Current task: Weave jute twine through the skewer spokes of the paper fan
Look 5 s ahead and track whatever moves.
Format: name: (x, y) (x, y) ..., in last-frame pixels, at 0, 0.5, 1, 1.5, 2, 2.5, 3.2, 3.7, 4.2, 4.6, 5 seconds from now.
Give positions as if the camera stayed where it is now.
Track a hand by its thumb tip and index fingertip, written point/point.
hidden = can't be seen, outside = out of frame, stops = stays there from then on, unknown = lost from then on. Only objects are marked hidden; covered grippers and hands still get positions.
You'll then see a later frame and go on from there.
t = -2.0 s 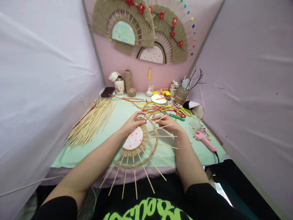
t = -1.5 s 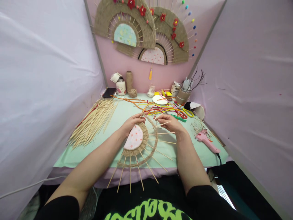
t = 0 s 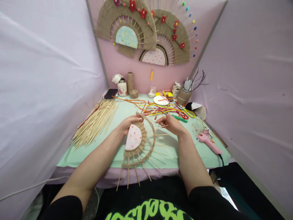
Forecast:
woven paper fan with skewer spokes: (140, 140) (139, 139) (137, 135) (135, 131) (136, 128) (135, 125) (134, 122) (137, 124) (141, 121) (138, 116) (136, 113)
jute twine strand: (157, 122) (155, 122) (166, 112) (162, 113) (155, 119) (164, 113) (160, 115) (157, 120) (160, 120) (163, 114) (171, 111)
left hand: (142, 120)/(147, 114) (140, 118)/(146, 112) (136, 115)/(140, 109) (131, 110)/(134, 104) (129, 109)/(132, 101) (126, 107)/(127, 101) (123, 106)/(123, 100) (126, 107)/(127, 101) (135, 117)/(136, 118) (133, 115)/(134, 113) (133, 113)/(133, 112)
right hand: (166, 113)/(157, 122) (168, 113)/(155, 124) (174, 107)/(166, 112) (174, 108)/(161, 114) (170, 111)/(155, 120) (167, 109)/(162, 114) (168, 108)/(160, 115) (157, 117)/(156, 127) (161, 115)/(161, 124) (171, 108)/(162, 114) (173, 107)/(168, 112)

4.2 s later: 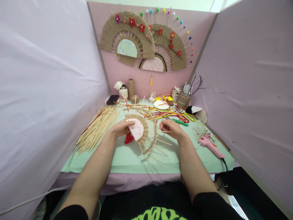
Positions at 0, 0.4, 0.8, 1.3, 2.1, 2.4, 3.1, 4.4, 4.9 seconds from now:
woven paper fan with skewer spokes: (141, 126) (139, 121) (137, 118) (137, 115) (129, 109) (127, 109) (125, 108) (124, 106) (126, 106)
jute twine strand: (160, 124) (163, 119) (171, 115) (158, 120) (164, 117) (162, 114) (161, 116) (159, 114) (151, 121)
left hand: (136, 122)/(137, 122) (134, 120)/(135, 118) (134, 118)/(134, 117) (132, 115)/(133, 114) (126, 112)/(127, 110) (124, 110)/(124, 109) (121, 109)/(122, 108) stops
right hand: (161, 120)/(161, 128) (171, 112)/(162, 118) (172, 112)/(168, 116) (174, 113)/(160, 120) (166, 114)/(162, 118) (164, 115)/(164, 116) (166, 115)/(160, 116) (160, 118)/(159, 114) (152, 123)/(150, 120)

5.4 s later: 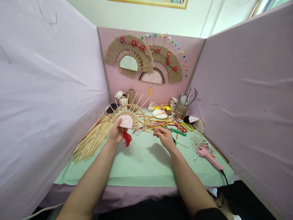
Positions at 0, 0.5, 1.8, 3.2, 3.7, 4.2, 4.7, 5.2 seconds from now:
woven paper fan with skewer spokes: (127, 117) (125, 118) (124, 118) (131, 119) (133, 120) (137, 124) (131, 125) (127, 127)
jute twine strand: (153, 131) (161, 126) (162, 127) (151, 131) (151, 135) (156, 132) (155, 131) (157, 128)
left hand: (122, 118)/(123, 117) (122, 119)/(123, 118) (122, 120)/(123, 119) (127, 121)/(128, 119) (129, 122)/(129, 120) (131, 124)/(132, 123) (126, 125)/(128, 124) (122, 125)/(123, 124)
right hand: (155, 130)/(151, 130) (161, 128)/(161, 125) (165, 129)/(166, 126) (154, 130)/(150, 132) (152, 132)/(151, 139) (154, 131)/(155, 135) (155, 131)/(156, 132) (157, 130)/(157, 129)

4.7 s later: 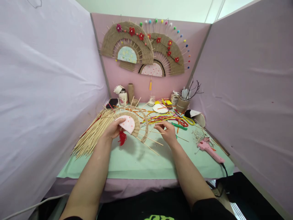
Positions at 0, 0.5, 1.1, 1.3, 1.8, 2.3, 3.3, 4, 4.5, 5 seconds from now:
woven paper fan with skewer spokes: (131, 120) (127, 122) (136, 129) (135, 128) (134, 126) (129, 124) (133, 133) (133, 135) (136, 140) (135, 140)
jute twine strand: (155, 125) (157, 123) (153, 128) (154, 125) (152, 126) (158, 122) (155, 125) (163, 119) (155, 125) (163, 120)
left hand: (126, 120)/(127, 119) (122, 121)/(123, 119) (131, 126)/(133, 125) (130, 124)/(132, 124) (131, 118)/(130, 120) (125, 117)/(125, 118) (132, 123)/(131, 127) (133, 125)/(132, 128) (137, 130)/(135, 133) (138, 130)/(136, 133)
right hand: (155, 126)/(156, 127) (158, 124)/(157, 124) (152, 128)/(153, 132) (154, 126)/(154, 128) (153, 127)/(154, 128) (159, 122)/(159, 122) (156, 124)/(158, 128) (164, 120)/(164, 121) (155, 125)/(156, 128) (164, 120)/(164, 121)

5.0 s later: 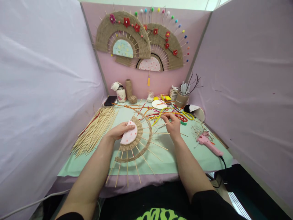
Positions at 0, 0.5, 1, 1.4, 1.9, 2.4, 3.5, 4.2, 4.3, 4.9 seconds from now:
woven paper fan with skewer spokes: (134, 137) (136, 139) (138, 144) (139, 146) (141, 149) (143, 152) (146, 153) (136, 145) (138, 149) (141, 154)
jute twine strand: (161, 116) (165, 113) (155, 122) (157, 117) (165, 112) (158, 120) (156, 124) (173, 113) stops
left hand: (136, 127)/(134, 130) (138, 130)/(136, 133) (141, 135)/(139, 137) (142, 137)/(140, 140) (145, 141)/(142, 143) (146, 144)/(143, 146) (153, 128)/(157, 126) (141, 121)/(143, 118) (144, 124)/(146, 122) (151, 131)/(152, 129)
right hand: (162, 116)/(162, 117) (167, 114)/(166, 114) (154, 120)/(156, 123) (158, 117)/(159, 120) (167, 113)/(165, 113) (157, 120)/(157, 122) (152, 123)/(153, 125) (173, 111)/(174, 112) (174, 111)/(175, 112) (177, 111)/(180, 109)

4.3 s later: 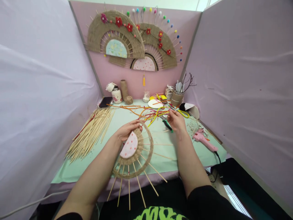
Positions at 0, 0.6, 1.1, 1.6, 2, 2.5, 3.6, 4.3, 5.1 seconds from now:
woven paper fan with skewer spokes: (135, 150) (139, 154) (138, 151) (137, 147) (136, 149) (136, 149) (133, 146) (133, 141) (133, 138)
jute twine strand: (168, 112) (168, 111) (169, 117) (150, 126) (151, 124) (159, 114) (150, 128) (157, 117) (151, 127)
left hand: (140, 124)/(143, 122) (147, 131)/(148, 129) (144, 126)/(145, 124) (139, 122)/(140, 120) (140, 120)/(140, 121) (141, 121)/(141, 121) (134, 119)/(137, 117) (129, 117)/(131, 115) (125, 114)/(128, 111)
right hand: (169, 110)/(170, 111) (172, 110)/(175, 108) (171, 113)/(175, 113) (150, 129)/(148, 128) (151, 126)/(151, 126) (160, 114)/(161, 113) (152, 131)/(149, 129) (157, 118)/(158, 119) (151, 127)/(152, 128)

